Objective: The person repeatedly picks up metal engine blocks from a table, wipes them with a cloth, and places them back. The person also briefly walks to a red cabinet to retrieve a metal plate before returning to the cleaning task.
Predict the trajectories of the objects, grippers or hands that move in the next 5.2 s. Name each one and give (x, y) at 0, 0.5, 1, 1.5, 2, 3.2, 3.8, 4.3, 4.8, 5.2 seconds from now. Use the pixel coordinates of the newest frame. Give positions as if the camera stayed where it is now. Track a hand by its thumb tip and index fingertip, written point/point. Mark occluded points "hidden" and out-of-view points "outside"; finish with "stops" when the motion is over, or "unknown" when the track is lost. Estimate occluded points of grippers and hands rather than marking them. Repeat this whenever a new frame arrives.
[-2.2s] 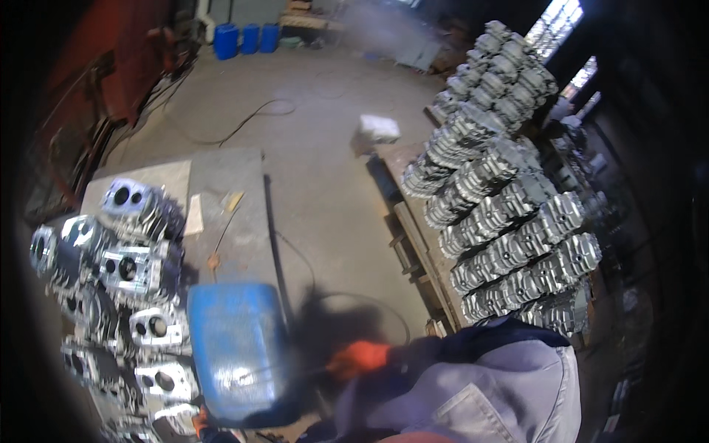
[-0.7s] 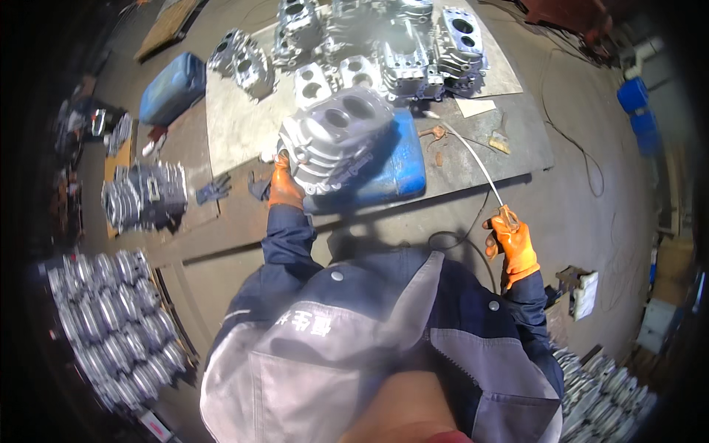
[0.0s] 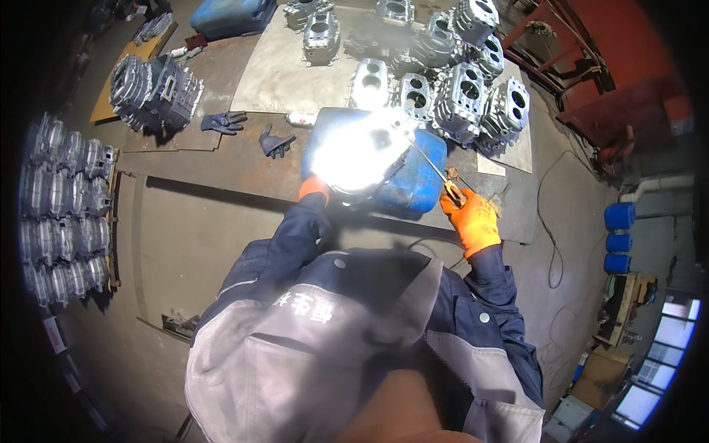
air blow gun with long nozzle: (451, 188) (448, 201) (432, 228) (460, 247) (458, 238) (428, 276) (424, 279) (441, 275) (444, 269) (418, 264)
aluminium engine housing: (361, 155) (363, 158) (363, 158) (363, 158) (363, 158) (372, 166) (368, 159) (379, 171) (370, 161) (362, 156)
left hand: (324, 180)/(320, 183) (288, 225)/(287, 232) (289, 231)/(292, 240) (289, 227)/(291, 234) (279, 191)/(276, 188) (344, 174)/(346, 157) (340, 161)/(341, 151) (380, 147)/(377, 146) (372, 117)/(372, 134) (360, 157)/(346, 143)
right hand: (442, 201)/(456, 197) (439, 213)/(451, 210) (428, 240)/(437, 233) (451, 256)/(458, 253) (449, 246)/(457, 248) (416, 278)/(415, 274) (414, 283)/(413, 283) (433, 280)/(427, 278) (437, 273)/(431, 271) (415, 264)/(412, 267)

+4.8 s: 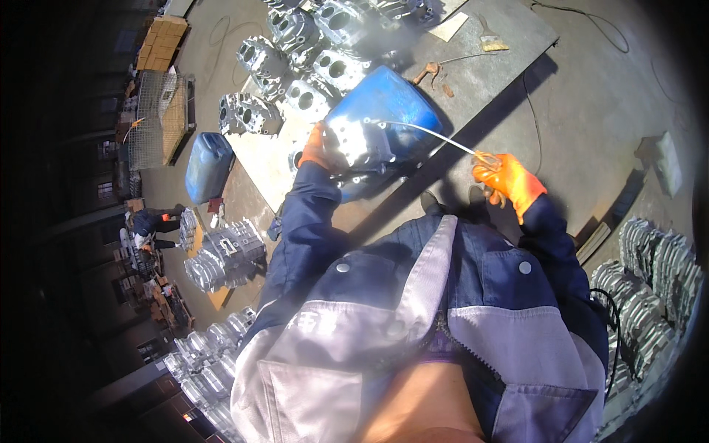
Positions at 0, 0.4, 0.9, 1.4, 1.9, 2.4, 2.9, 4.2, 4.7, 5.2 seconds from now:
air blow gun with long nozzle: (481, 157) (467, 173) (455, 169) (461, 167) (446, 156) (446, 155) (450, 142) (450, 150) (454, 153) (459, 149)
aluminium engine housing: (354, 147) (343, 154) (343, 153) (341, 153) (343, 153) (341, 155) (341, 152) (345, 152) (343, 149) (334, 137)
left hand: (323, 123)/(340, 129) (348, 153)/(334, 154) (350, 156)/(327, 155) (350, 156)/(329, 157) (349, 157)/(327, 156) (349, 158)/(327, 157) (349, 156)/(327, 158) (319, 132)/(326, 137) (318, 137)/(319, 138) (349, 149)/(346, 141)
right hand: (476, 169)/(474, 171) (463, 177)/(467, 180) (451, 186)/(455, 185) (450, 183)/(452, 185) (444, 168)/(444, 169) (444, 166)/(445, 169) (443, 151)/(446, 155) (448, 162)/(453, 167) (451, 168)/(461, 161) (455, 162)/(457, 170)

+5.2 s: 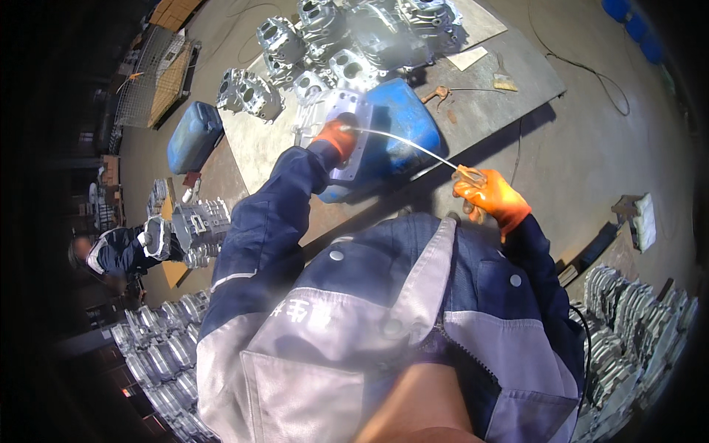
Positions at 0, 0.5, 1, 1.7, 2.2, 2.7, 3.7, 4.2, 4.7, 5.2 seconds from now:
air blow gun with long nozzle: (464, 172) (469, 170) (468, 168) (461, 165) (462, 162) (462, 157) (474, 151) (458, 140) (441, 143) (394, 138)
aluminium engine housing: (338, 135) (344, 129) (344, 128) (345, 127) (346, 127) (343, 126) (354, 138) (354, 142) (335, 137) (330, 139)
left hand: (348, 150)/(347, 142) (365, 149)/(366, 145) (371, 142)/(371, 139) (365, 147)/(365, 144) (362, 159)/(366, 148) (364, 149)/(367, 141) (351, 120)/(336, 118) (323, 131)/(326, 135) (350, 138)/(320, 128) (317, 162)/(300, 150)
right hand: (460, 183)/(458, 191) (464, 179)/(464, 183) (460, 178)/(460, 185) (452, 174)/(453, 176) (453, 169)/(453, 173) (450, 167)/(451, 171) (468, 162)/(465, 161) (454, 151)/(455, 157) (437, 154)/(441, 157) (394, 149)/(396, 145)

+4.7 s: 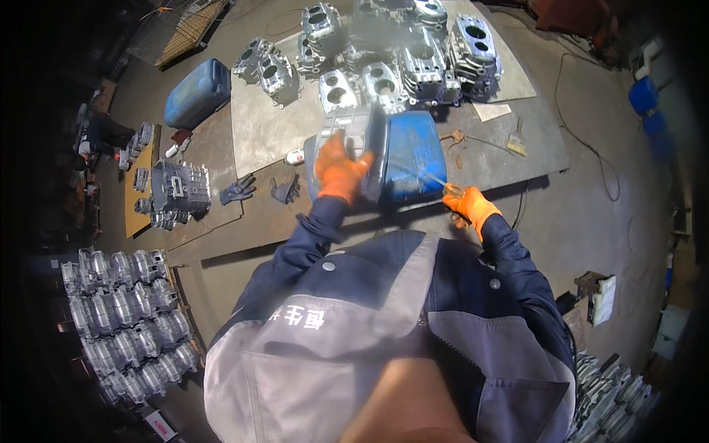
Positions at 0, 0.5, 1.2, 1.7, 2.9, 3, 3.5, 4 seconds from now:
air blow gun with long nozzle: (450, 188) (412, 172) (421, 189) (441, 159) (441, 148) (432, 175) (418, 164) (454, 179)
aluminium engine housing: (352, 150) (345, 150) (338, 146) (336, 147) (338, 148) (342, 146) (344, 148) (366, 156)
left hand: (367, 156)/(340, 135) (324, 168)/(309, 149) (310, 153)/(298, 146) (301, 152)/(300, 148) (315, 156)/(302, 149) (325, 150)/(304, 140) (329, 145)/(319, 140) (343, 137)/(328, 137)
right hand: (443, 198)/(444, 201) (409, 184)/(410, 179) (424, 204)/(429, 193) (434, 170)/(433, 165) (432, 161)/(441, 169) (427, 181)/(438, 187) (410, 183)/(411, 174) (447, 199)/(448, 195)

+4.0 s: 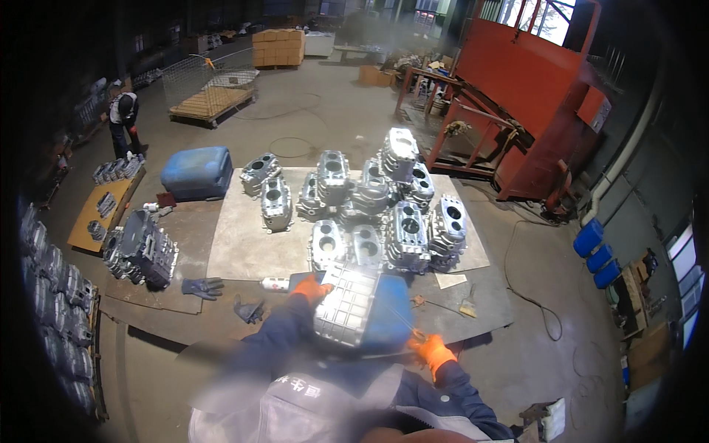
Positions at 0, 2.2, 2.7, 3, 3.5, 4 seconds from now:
air blow gun with long nozzle: (417, 334) (331, 342) (344, 376) (373, 373) (425, 346) (441, 334)
aluminium engine housing: (347, 305) (124, 228) stops
aluminium engine housing: (276, 204) (276, 199) (251, 238) (243, 251) (313, 273) (360, 290)
left hand: (331, 283)/(315, 278) (272, 212)/(276, 201) (256, 255)/(256, 239) (241, 256)/(238, 244) (319, 273)/(314, 259) (374, 310)/(369, 297)
right hand: (408, 350)/(408, 347) (322, 340)/(331, 339) (331, 372)/(340, 373) (362, 369)/(369, 368) (413, 345)/(415, 343) (435, 342)/(440, 343)

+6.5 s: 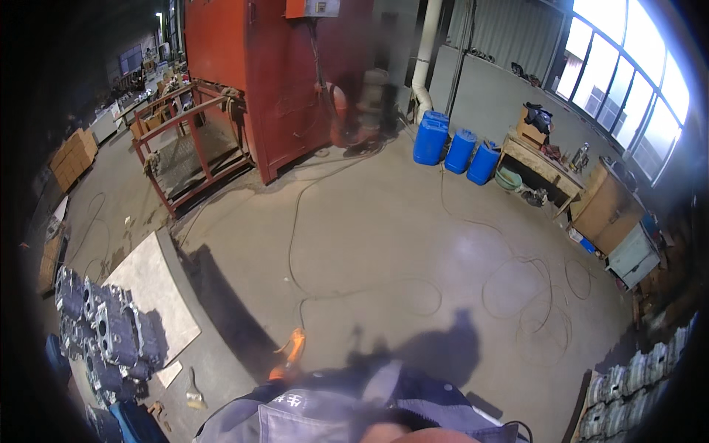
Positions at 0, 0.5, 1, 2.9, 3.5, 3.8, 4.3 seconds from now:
air blow gun with long nozzle: (296, 341) (289, 285) (288, 227) (266, 171) (237, 171) (229, 230) (162, 322)
left hand: (298, 370)/(292, 370) (299, 303)/(294, 308) (292, 234)/(289, 238) (280, 166)/(276, 170) (308, 195)/(301, 211) (371, 270)/(374, 286) (418, 323)/(419, 323)
right hand: (453, 407)/(461, 404) (445, 138)/(449, 136) (380, 24)/(385, 21) (254, 31)/(253, 20) (255, 179)/(240, 171) (244, 228)/(227, 229) (180, 324)/(162, 329)

